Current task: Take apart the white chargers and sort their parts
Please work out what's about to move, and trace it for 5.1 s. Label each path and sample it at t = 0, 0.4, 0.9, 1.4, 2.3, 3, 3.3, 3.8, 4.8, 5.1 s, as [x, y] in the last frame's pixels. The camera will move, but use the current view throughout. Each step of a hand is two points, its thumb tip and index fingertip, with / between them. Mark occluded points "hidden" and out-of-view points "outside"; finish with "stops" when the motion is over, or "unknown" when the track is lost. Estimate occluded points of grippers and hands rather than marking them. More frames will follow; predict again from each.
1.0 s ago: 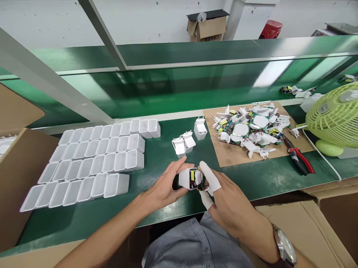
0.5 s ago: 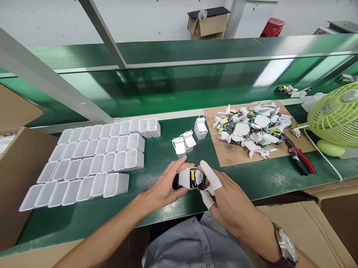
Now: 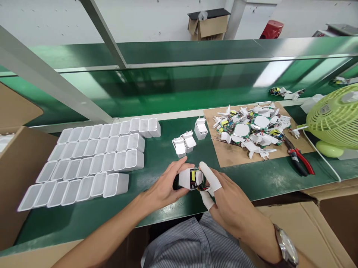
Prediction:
white charger shell: [185, 179] [185, 178] [185, 178] [187, 180] [194, 181] [191, 180] [191, 181] [189, 184] [199, 183] [191, 188]
circuit board with white plug: [196, 179] [197, 178] [196, 178] [195, 180] [188, 180] [182, 179] [182, 178] [189, 164] [196, 189] [198, 197]
left hand: [187, 184]/[187, 156] [187, 185]/[187, 156] [187, 184]/[187, 156] [186, 188]/[190, 160] [193, 196]/[191, 169] [181, 186]/[178, 186] [180, 185]/[179, 185] [189, 200]/[181, 174] [200, 204]/[204, 171] [186, 187]/[205, 166]
right hand: [213, 189]/[204, 158] [214, 190]/[203, 158] [213, 189]/[202, 159] [205, 189]/[201, 163] [206, 189]/[193, 180] [200, 189]/[190, 178] [201, 190]/[190, 177] [197, 186]/[192, 171] [203, 192]/[200, 175] [207, 205]/[197, 183]

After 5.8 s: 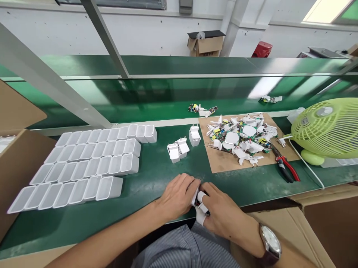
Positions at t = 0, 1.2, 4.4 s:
white charger shell: [196, 197] [186, 182] hidden
circuit board with white plug: [196, 109] [205, 88] hidden
circuit board with white plug: [270, 99] [270, 99] [316, 104]
left hand: [188, 193]/[201, 183] [210, 98]/[205, 100] [287, 113]/[277, 111]
right hand: [204, 206]/[198, 205] [193, 189]/[195, 189] unknown

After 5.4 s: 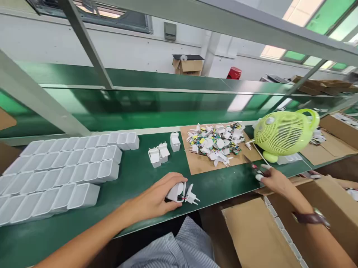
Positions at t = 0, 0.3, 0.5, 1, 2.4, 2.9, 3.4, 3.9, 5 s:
white charger shell: [176, 193] [173, 194] [170, 197] [168, 201] [146, 212] [149, 191] stops
circuit board with white plug: [189, 195] [185, 198] [183, 200] [179, 203] [203, 203] [183, 205] [176, 206] [176, 207] [178, 211]
red and black pliers: [257, 169] [239, 182] [215, 200] [202, 206] [233, 223] [219, 225] [219, 207] [208, 201] [203, 201]
left hand: [180, 202]/[188, 183] [174, 206]/[185, 181] [171, 208]/[183, 181] [166, 209]/[182, 184] [149, 212]/[152, 195] [182, 229]/[185, 187] [180, 223]/[176, 194] [179, 222]/[177, 193] [179, 229]/[179, 202]

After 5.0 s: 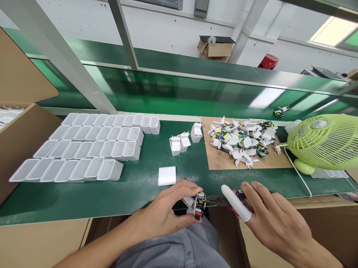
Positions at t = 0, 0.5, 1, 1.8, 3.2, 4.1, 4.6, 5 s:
circuit board with white plug: [199, 205] [197, 204] [199, 205] [201, 206] [202, 209] [186, 187] [204, 193] [196, 183]
red and black pliers: [230, 203] [235, 203] [232, 207] [234, 210] [233, 206] [277, 167] [279, 175] [279, 175]
left hand: [198, 222]/[202, 196] [198, 219]/[201, 191] [199, 221]/[202, 192] [202, 223]/[204, 192] [197, 222]/[204, 195] [186, 194]/[183, 173] [207, 213]/[202, 178] [169, 188]/[172, 171]
right hand: [245, 206]/[227, 189] [252, 200]/[235, 189] [249, 208]/[236, 200] [249, 211]/[232, 197] [246, 207]/[232, 196] [279, 171]/[282, 165] [213, 207]/[213, 177] [209, 193]/[202, 175]

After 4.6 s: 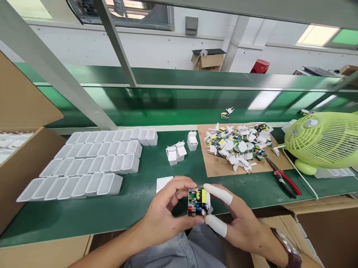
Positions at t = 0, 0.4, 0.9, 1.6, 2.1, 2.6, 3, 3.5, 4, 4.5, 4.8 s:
white charger shell: [163, 184] [165, 191] [164, 195] [163, 194] [163, 193] [164, 193] [169, 185] [177, 186] [176, 183] [186, 191] [181, 189]
circuit board with white plug: [199, 202] [192, 192] [173, 197] [170, 192] [169, 191] [171, 191] [171, 196] [167, 191] [169, 181] [173, 193] [174, 194]
circuit board with white plug: [227, 114] [227, 114] [227, 114] [227, 114] [227, 114] [227, 114] [227, 114] [227, 114] [239, 94] hidden hidden
left hand: [201, 222]/[195, 187] [168, 199]/[170, 181] [164, 203]/[169, 184] [166, 202]/[169, 184] [166, 201]/[169, 184] [168, 202]/[170, 183] [158, 192]/[169, 176] [180, 121]/[179, 112] [210, 114]/[207, 103] [205, 183]/[209, 156] [173, 238]/[169, 168]
right hand: [209, 216]/[205, 185] [206, 201]/[196, 183] [188, 206]/[173, 188] [184, 202]/[171, 179] [185, 200]/[169, 175] [185, 201]/[170, 177] [187, 193]/[171, 183] [181, 197]/[171, 187] [180, 190]/[176, 179] [192, 197]/[181, 186] [190, 200]/[179, 187]

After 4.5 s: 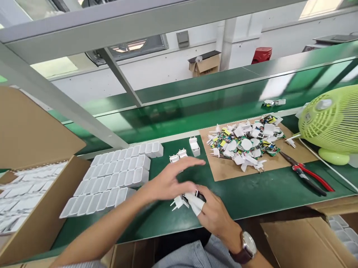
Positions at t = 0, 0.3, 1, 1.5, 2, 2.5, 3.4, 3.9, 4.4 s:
white charger shell: [191, 198] [187, 196] [186, 197] [183, 200] [182, 204] [174, 195] [178, 195] [177, 199] [178, 200]
circuit board with white plug: [180, 201] [181, 201] [178, 202] [179, 183] [185, 191] [178, 184] [183, 187] hidden hidden
metal tweezers: hidden hidden hidden hidden hidden hidden [220, 172] [216, 192] [212, 214]
left hand: [200, 189]/[206, 161] [181, 246]/[173, 177] [186, 214]/[170, 179] [187, 212]/[169, 180] [187, 216]/[167, 183] [181, 199]/[174, 181] [186, 202]/[178, 182] [187, 204]/[177, 184] [184, 202]/[178, 185]
right hand: [200, 204]/[186, 194] [199, 206]/[184, 194] [194, 206]/[184, 192] [189, 194]/[180, 194] [186, 197]/[179, 199] [215, 182]/[210, 175] [219, 176]/[217, 170] [211, 196]/[204, 186] [198, 215]/[190, 210]

